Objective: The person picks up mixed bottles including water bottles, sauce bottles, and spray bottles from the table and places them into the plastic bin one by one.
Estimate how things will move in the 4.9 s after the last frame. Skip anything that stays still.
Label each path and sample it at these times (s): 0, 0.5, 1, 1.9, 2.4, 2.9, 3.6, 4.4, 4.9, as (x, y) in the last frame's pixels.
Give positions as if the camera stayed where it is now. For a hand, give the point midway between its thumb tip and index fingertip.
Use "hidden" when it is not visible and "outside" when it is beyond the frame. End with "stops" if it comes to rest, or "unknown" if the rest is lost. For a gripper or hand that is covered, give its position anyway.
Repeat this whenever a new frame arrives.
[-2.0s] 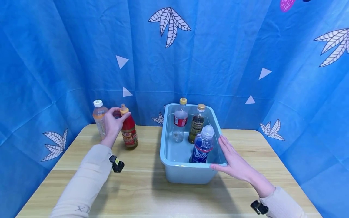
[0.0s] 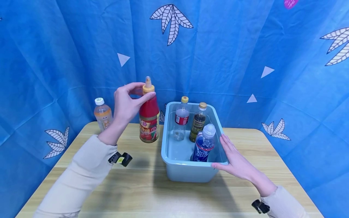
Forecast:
red ketchup bottle with yellow cap: (149, 116) (161, 111) (173, 110) (180, 117) (179, 123) (178, 128) (179, 133) stops
left hand: (147, 88) (161, 83) (174, 82) (181, 92) (181, 102) (179, 108) (180, 114) stops

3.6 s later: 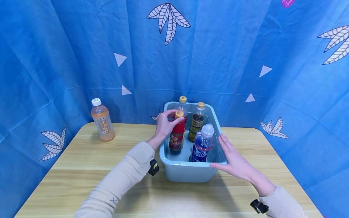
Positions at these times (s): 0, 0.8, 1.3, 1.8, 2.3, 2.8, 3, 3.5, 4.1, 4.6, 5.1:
left hand: (179, 114) (179, 116) (178, 117) (179, 118) (179, 119) (179, 121) (179, 121) (179, 120) (175, 116) (164, 113) (145, 115)

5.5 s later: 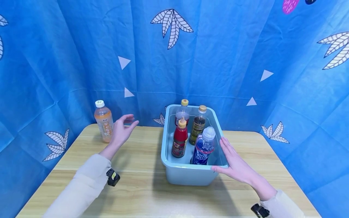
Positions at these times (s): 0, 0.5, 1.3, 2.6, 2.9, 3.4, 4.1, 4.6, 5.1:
clear orange-label bottle with white cap: (105, 123) (105, 123) (105, 123) (105, 123) (108, 123) (108, 123) (110, 124) (115, 122) (122, 121)
left hand: (133, 118) (114, 119) (97, 112) (94, 101) (95, 102) (98, 102) (99, 102) (104, 100) (111, 98)

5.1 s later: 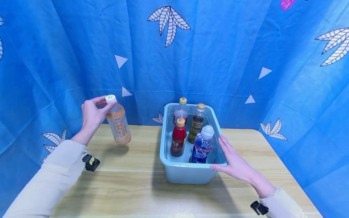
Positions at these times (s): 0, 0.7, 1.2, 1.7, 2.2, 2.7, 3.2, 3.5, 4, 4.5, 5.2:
clear orange-label bottle with white cap: (118, 122) (128, 123) (137, 124) (147, 123) (156, 120) (168, 121) (176, 125) (179, 128) (182, 135) (183, 141) (183, 145)
left hand: (108, 98) (118, 95) (128, 94) (139, 89) (149, 86) (163, 87) (173, 92) (177, 98) (182, 109) (184, 118) (183, 127)

